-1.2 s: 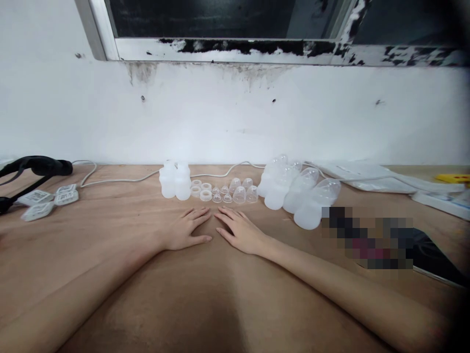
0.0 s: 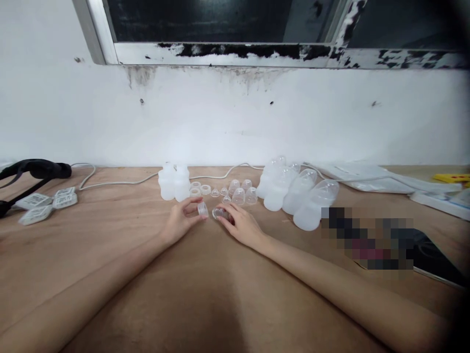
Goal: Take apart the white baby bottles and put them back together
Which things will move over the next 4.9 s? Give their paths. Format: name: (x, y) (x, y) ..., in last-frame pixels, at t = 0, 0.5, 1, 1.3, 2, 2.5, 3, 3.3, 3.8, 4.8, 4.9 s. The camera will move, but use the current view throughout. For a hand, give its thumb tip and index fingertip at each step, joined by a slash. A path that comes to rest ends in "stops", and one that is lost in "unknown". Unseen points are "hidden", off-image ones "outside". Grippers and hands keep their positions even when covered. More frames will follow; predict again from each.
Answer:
translucent screw ring: (203, 209) (204, 212) (206, 214) (208, 215) (217, 221) (217, 224) (216, 223) (216, 224) (213, 220) stops
clear bottle nipple: (218, 213) (224, 207) (224, 209) (214, 216) (217, 220) (217, 222) stops
left hand: (207, 218)/(204, 203) (208, 220)/(205, 206) (209, 221)/(207, 208) (213, 223)/(212, 211) (216, 225)/(217, 214) (213, 225)/(212, 221) (212, 225)/(213, 223) (211, 226)/(212, 223) (210, 220)/(207, 218) stops
right hand: (220, 218)/(217, 209) (226, 211)/(221, 202) (225, 213)/(219, 203) (220, 224)/(209, 209) (216, 222)/(215, 214) (220, 221)/(214, 222) (221, 222)/(218, 223) (222, 224)/(216, 223) (215, 219)/(209, 216) stops

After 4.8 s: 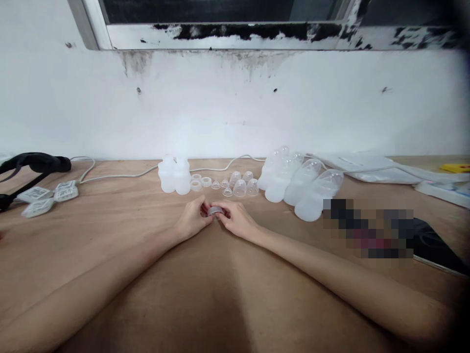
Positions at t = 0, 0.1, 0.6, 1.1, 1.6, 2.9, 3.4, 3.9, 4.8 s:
translucent screw ring: (215, 211) (215, 211) (213, 210) (213, 208) (218, 210) (224, 198) stops
clear bottle nipple: (215, 213) (215, 213) (213, 212) (213, 210) (218, 212) (224, 199) (228, 198) (228, 200) (233, 198)
white baby bottle body: (182, 177) (182, 177) (182, 177) (182, 177) (182, 177) (191, 192) (199, 198) (200, 197) (204, 206)
left hand: (212, 216)/(208, 212) (212, 215)/(208, 212) (213, 216)/(206, 212) (215, 212)/(204, 209) (215, 209)/(212, 213) (198, 191)/(194, 173) (207, 205)/(199, 188) (209, 206)/(202, 192) (210, 205)/(210, 203)
right hand: (218, 214)/(208, 208) (218, 214)/(208, 207) (218, 215)/(209, 205) (216, 212)/(211, 204) (221, 207)/(214, 206) (228, 194)/(222, 188) (225, 198)/(223, 190) (222, 202)/(222, 196) (227, 208)/(222, 191)

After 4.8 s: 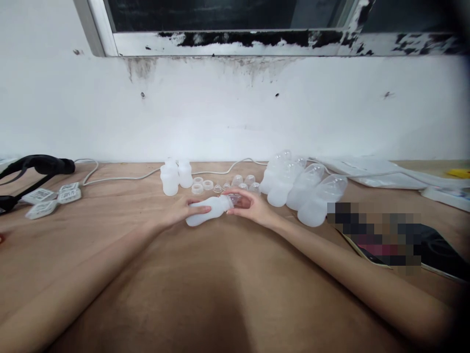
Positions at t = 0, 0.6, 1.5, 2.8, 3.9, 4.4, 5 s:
translucent screw ring: (228, 203) (228, 207) (228, 205) (227, 206) (213, 188) (217, 193) (221, 202)
clear bottle nipple: (235, 202) (235, 207) (235, 204) hidden (219, 185) (223, 191) (228, 200)
white baby bottle body: (206, 210) (202, 214) (204, 212) (209, 206) (197, 197) (200, 200) (203, 206)
clear dome cap: (254, 189) (254, 189) (254, 189) (254, 189) (222, 219) (237, 193) (233, 200)
left hand: (212, 209)/(212, 207) (208, 205)/(211, 218) (212, 203)/(209, 215) (208, 216)/(209, 198) (201, 203)/(196, 193) (204, 207)/(199, 195) (207, 212)/(206, 201)
right hand: (229, 212)/(224, 195) (226, 220)/(222, 203) (225, 214)/(224, 199) (224, 201)/(225, 209) (219, 222)/(220, 210) (246, 188)/(243, 194) (233, 204)/(229, 194)

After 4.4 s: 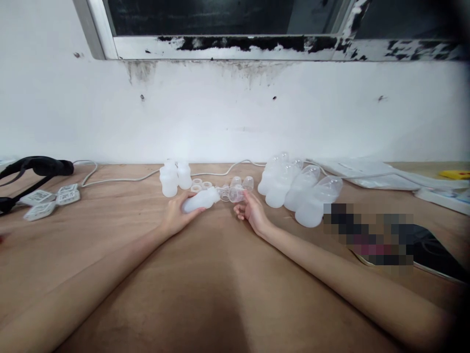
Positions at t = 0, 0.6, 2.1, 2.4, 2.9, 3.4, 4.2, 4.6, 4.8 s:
translucent screw ring: (215, 194) (220, 203) hidden hidden hidden hidden hidden hidden hidden
clear bottle nipple: (222, 192) (226, 201) hidden hidden hidden hidden hidden hidden hidden
white baby bottle body: (199, 201) (201, 207) (286, 201) stops
clear dome cap: (236, 194) (232, 201) (299, 173) (300, 175) (302, 179) stops
translucent screw ring: (195, 188) (195, 188) (195, 188) (195, 188) (195, 188) (195, 188) (206, 212) (204, 212) (201, 203)
clear bottle nipple: (225, 196) (225, 196) (225, 196) (225, 196) (225, 196) (225, 196) (219, 202) (219, 211) (220, 203)
left hand: (203, 208)/(198, 196) (206, 213)/(204, 202) (217, 212)/(216, 205) (218, 214)/(217, 207) (214, 239)/(217, 209) (212, 240)/(216, 212) (211, 217)/(211, 205) (209, 218)/(208, 206) (205, 212)/(202, 198)
right hand: (244, 189)/(241, 195) (231, 205)/(227, 195) (288, 184)/(298, 180) (294, 185)/(298, 177) (225, 217)/(223, 196) (215, 236)/(210, 215) (221, 200)/(222, 203) (220, 213)/(220, 207) (223, 209)/(222, 201)

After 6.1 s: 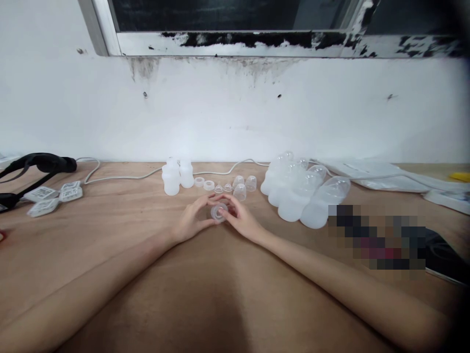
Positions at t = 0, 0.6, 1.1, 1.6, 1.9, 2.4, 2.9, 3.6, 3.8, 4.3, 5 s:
translucent screw ring: (218, 212) (222, 215) (216, 212) (219, 215) (220, 215) (218, 214) (223, 206) (228, 195) (225, 200) (224, 204) (224, 207)
clear bottle nipple: (219, 211) (222, 217) (216, 211) (219, 214) (220, 214) (218, 215) (223, 207) (232, 193) (229, 198) (232, 202) (230, 207)
white baby bottle body: (170, 179) (170, 179) (170, 179) (170, 179) (170, 179) (170, 179) (172, 180) (207, 205) stops
left hand: (219, 222)/(219, 206) (216, 218)/(216, 214) (216, 212)/(212, 211) (217, 212)/(212, 213) (218, 216)/(212, 213) (218, 215)/(212, 211) (182, 184)/(171, 179) (214, 214)/(210, 199) (211, 219)/(211, 198) (209, 212)/(210, 204) (209, 217)/(209, 199)
right hand: (220, 210)/(217, 198) (222, 213)/(220, 214) (220, 213)/(213, 208) (221, 212)/(215, 211) (220, 212)/(212, 209) (221, 214)/(213, 206) (227, 198)/(222, 196) (233, 196)/(232, 182) (224, 207)/(224, 194) (225, 210)/(224, 200) (225, 201)/(223, 209)

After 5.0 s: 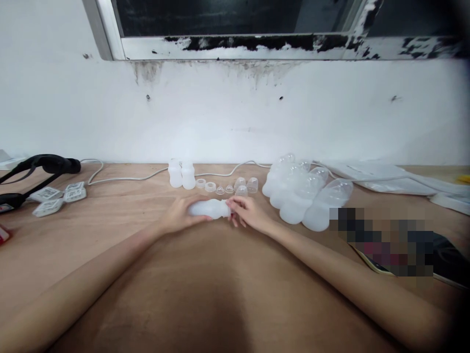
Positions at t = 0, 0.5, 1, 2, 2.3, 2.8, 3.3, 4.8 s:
translucent screw ring: (225, 209) (228, 211) (228, 210) (216, 196) (216, 196) (219, 202) (223, 206) hidden
clear bottle nipple: (231, 209) (233, 210) (235, 211) (222, 192) (222, 193) (226, 199) (230, 204) hidden
clear dome cap: (241, 192) (241, 192) (241, 192) (238, 194) (238, 194) (231, 200) (231, 204) hidden
left hand: (210, 219)/(211, 200) (213, 220)/(213, 202) (208, 218)/(211, 204) (206, 211)/(200, 200) (206, 211)/(200, 200) (207, 214)/(204, 200) (209, 208)/(212, 213) (212, 220)/(214, 209)

